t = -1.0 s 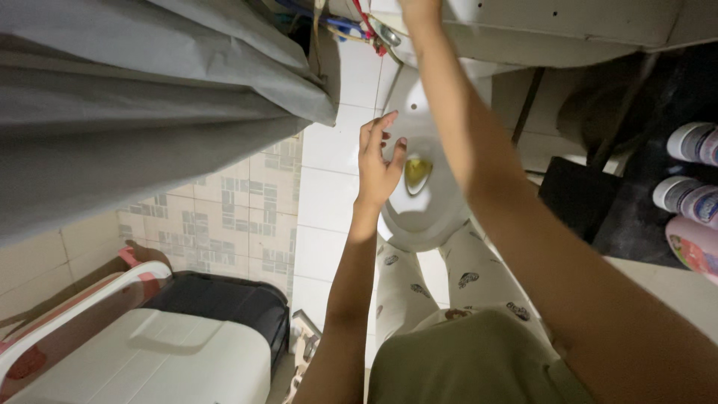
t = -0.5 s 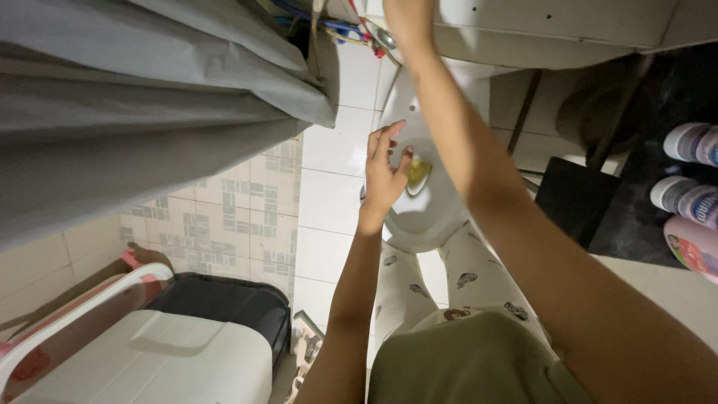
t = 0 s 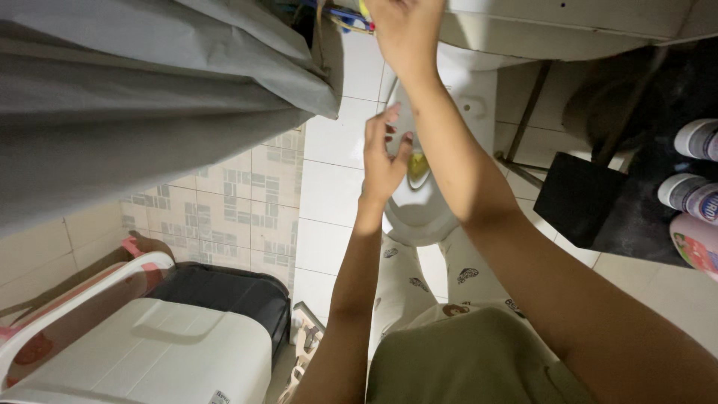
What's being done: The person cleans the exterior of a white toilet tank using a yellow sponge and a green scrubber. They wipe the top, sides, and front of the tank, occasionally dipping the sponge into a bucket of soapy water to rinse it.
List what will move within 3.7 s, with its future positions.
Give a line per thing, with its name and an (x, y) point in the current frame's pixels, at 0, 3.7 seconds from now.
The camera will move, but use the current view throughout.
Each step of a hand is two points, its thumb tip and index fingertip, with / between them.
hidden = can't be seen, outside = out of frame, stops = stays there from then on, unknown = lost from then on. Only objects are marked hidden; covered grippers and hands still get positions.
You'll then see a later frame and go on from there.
left hand: (406, 137)/(397, 109) outside
right hand: outside/(380, 2) outside/(714, 39)

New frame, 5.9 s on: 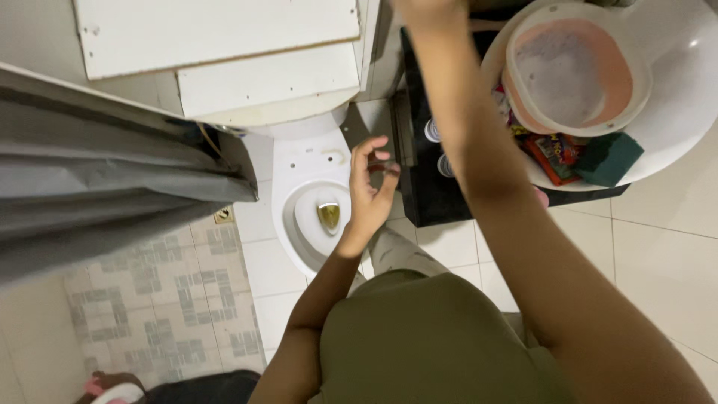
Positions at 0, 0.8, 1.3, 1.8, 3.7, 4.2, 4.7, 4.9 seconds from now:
yellow sponge with green scouring side: hidden (367, 62) (361, 86) (367, 85) hidden hidden hidden (146, 91)
left hand: (393, 170)/(385, 142) (378, 181)/(367, 157) (375, 185)/(365, 161) (364, 185)/(355, 165) unknown

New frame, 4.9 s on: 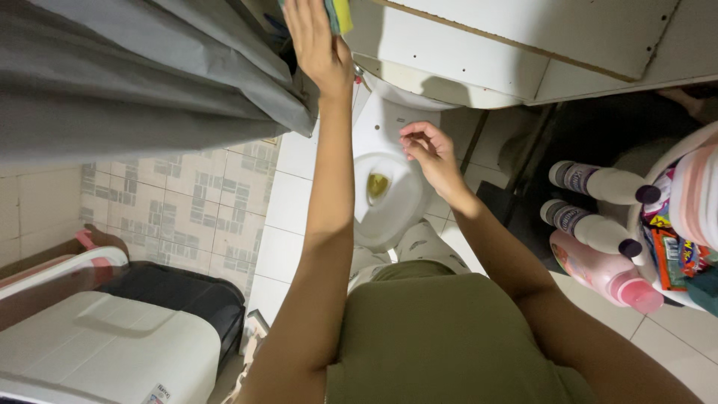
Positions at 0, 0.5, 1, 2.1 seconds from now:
yellow sponge with green scouring side: (338, 15) (327, 38) (317, 66) (326, 57)
left hand: (324, 25)/outside (335, 61)/(322, 32) (329, 78)/(301, 61) (342, 73)/(311, 51)
right hand: (407, 142)/(404, 135) (414, 153)/(411, 145) stops

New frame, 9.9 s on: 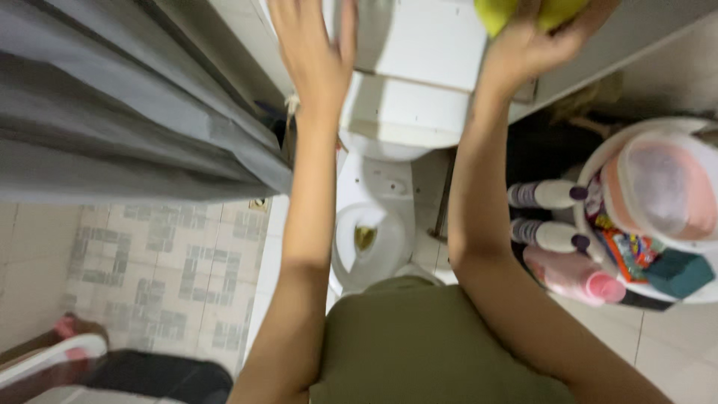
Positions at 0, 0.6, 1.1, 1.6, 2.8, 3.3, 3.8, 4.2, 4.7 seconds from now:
yellow sponge with green scouring side: (527, 13) outside outside outside hidden outside (567, 28) (552, 55) (556, 56)
left hand: (350, 15)/outside (346, 74)/(323, 31) (356, 67)/(333, 28) (352, 74)/(330, 34) (362, 78)/(336, 41) (381, 61)/(359, 25) outside outside outside

